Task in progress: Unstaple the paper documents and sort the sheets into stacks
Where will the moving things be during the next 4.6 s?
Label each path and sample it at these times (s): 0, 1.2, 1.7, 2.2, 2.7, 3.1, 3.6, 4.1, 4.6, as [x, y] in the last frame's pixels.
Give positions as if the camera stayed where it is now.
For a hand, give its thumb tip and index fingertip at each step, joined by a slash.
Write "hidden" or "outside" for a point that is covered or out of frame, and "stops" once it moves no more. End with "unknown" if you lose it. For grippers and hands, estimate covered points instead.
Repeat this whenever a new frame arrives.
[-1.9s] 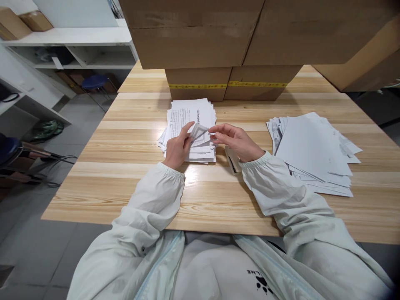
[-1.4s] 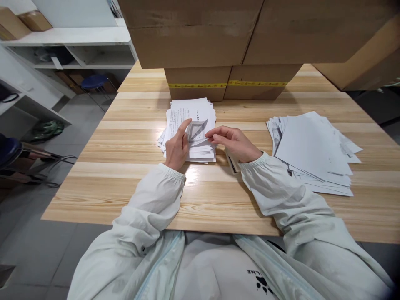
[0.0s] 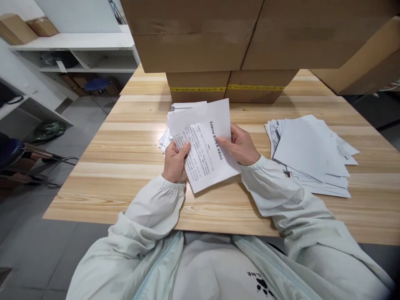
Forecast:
printed text document set: [204, 146] [213, 143] [217, 153] [211, 154] [214, 155] [213, 157] [207, 144] [223, 149] [226, 161]
left hand: [187, 139]/[188, 133] [179, 132]/[195, 133] [197, 146]/[203, 144] [192, 143]/[202, 141] [192, 146]/[202, 142] [183, 137]/[202, 139] [192, 150]/[195, 144] [209, 159]/[205, 153] [215, 164]/[212, 159]
right hand: [217, 137]/[216, 124] [232, 123]/[230, 128] [234, 120]/[231, 129] [299, 98]/[282, 110] unknown

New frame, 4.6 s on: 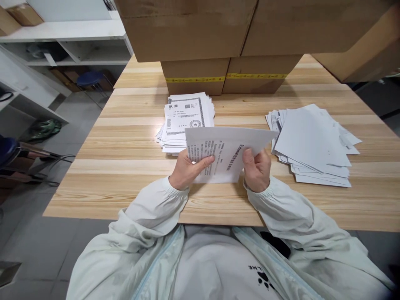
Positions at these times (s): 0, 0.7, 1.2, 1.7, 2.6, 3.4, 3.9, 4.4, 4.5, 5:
printed text document set: [226, 153] [227, 151] [230, 173] [254, 191] [261, 191] [253, 192] [251, 194] [252, 197] stops
cream stapler: [237, 154] [237, 154] [237, 154] [237, 154] [237, 154] [231, 155] [233, 159] [231, 160] [231, 160] [230, 164]
left hand: [215, 157]/[212, 152] [216, 156]/[212, 151] [217, 161]/[212, 160] [230, 175]/[225, 167] [245, 191]/[248, 185] [237, 189]/[238, 182] [235, 190]/[237, 184] stops
right hand: [245, 151]/[238, 142] [247, 154]/[238, 144] [243, 161]/[240, 165] [259, 173]/[258, 178] [277, 160]/[277, 162] [233, 156]/[218, 146] [230, 154]/[224, 160] [217, 140]/[218, 147] [215, 138]/[218, 146] [215, 144]/[215, 144]

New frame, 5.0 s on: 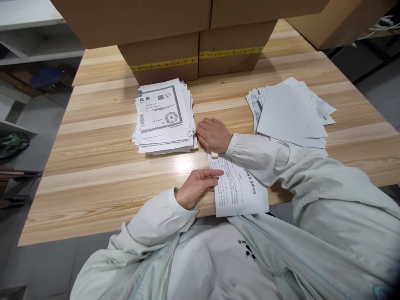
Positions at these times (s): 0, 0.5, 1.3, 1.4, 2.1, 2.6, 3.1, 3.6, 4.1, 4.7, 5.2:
printed text document set: [239, 185] [236, 184] [318, 94] [294, 101] [287, 113] stops
left hand: [221, 182]/[225, 174] [222, 183]/[224, 174] [176, 133]/[180, 122] [169, 130]/[170, 120] [172, 137]/[163, 119] [173, 135]/[168, 125] [172, 135]/[166, 123] [172, 136]/[168, 124] [166, 131]/[169, 129] [161, 131]/[166, 128] [173, 131]/[171, 131]
right hand: [197, 135]/[197, 135] [222, 120]/[216, 118] [323, 90]/[315, 99] [306, 101]/[314, 107] [195, 123]/[190, 124] [188, 128]/[186, 125] [190, 130]/[185, 123] [186, 127]/[185, 122] [184, 124]/[185, 126] [186, 133]/[188, 127] [186, 127]/[186, 125]

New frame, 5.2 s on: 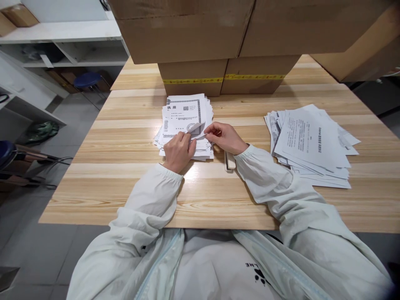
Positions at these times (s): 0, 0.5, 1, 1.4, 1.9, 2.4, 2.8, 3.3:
certificate set with dark border and seal: [183, 118] [183, 118] [184, 117] [183, 117] [184, 117] [186, 116] [193, 130] [192, 128]
left hand: [193, 139]/[191, 138] [190, 137]/[190, 139] [191, 136]/[189, 139] [184, 136]/[187, 133] [180, 134]/[180, 129] [192, 138]/[192, 133] [202, 149]/[209, 147] [196, 153]/[205, 146]
right hand: [206, 137]/[205, 135] [206, 133]/[205, 133] [209, 135]/[207, 135] [211, 130]/[205, 132] [207, 130]/[205, 130] [205, 126]/[200, 133] [208, 119]/[206, 133] [214, 131]/[205, 112]

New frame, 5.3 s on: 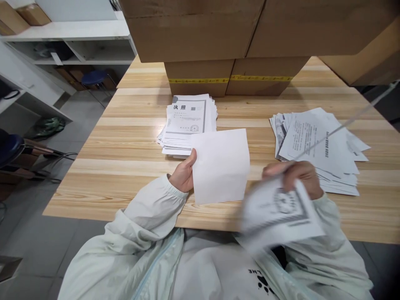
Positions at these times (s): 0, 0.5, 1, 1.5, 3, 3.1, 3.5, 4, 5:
certificate set with dark border and seal: [221, 167] [229, 177] [222, 178] [225, 164] [290, 232] [290, 232] [272, 213] [254, 209] [252, 211]
left hand: [197, 146]/[218, 150] [197, 147]/[220, 151] [205, 151]/[219, 153] [198, 162]/[206, 160] [234, 195]/[226, 197] [241, 209]/[239, 204] [242, 190]/[235, 199] [235, 193]/[240, 197] [232, 193]/[238, 196]
right hand: [274, 183]/[268, 188] [243, 184]/[240, 182] [239, 187]/[231, 180] [241, 176]/[236, 166] [282, 197]/[280, 208] [279, 195]/[277, 206] [273, 183]/[273, 196] [284, 177]/[285, 179] [218, 142]/[219, 147]

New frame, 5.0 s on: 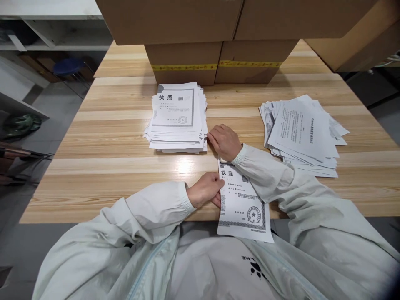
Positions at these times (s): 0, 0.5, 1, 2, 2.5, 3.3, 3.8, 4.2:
certificate set with dark border and seal: [242, 200] [244, 203] [265, 186] [303, 130] stops
left hand: [224, 185]/[229, 187] [225, 186]/[229, 189] [212, 199]/[215, 206] [184, 134]/[185, 127] [184, 135]/[184, 123] [174, 124]/[177, 117] [176, 127]/[180, 124] [174, 128]/[180, 131]
right hand: [208, 134]/[209, 139] [220, 129]/[215, 125] [286, 222]/[263, 195] [313, 134]/[327, 127] [218, 128]/[216, 119] [195, 124]/[197, 121] [201, 132]/[199, 126] [200, 129]/[198, 126]

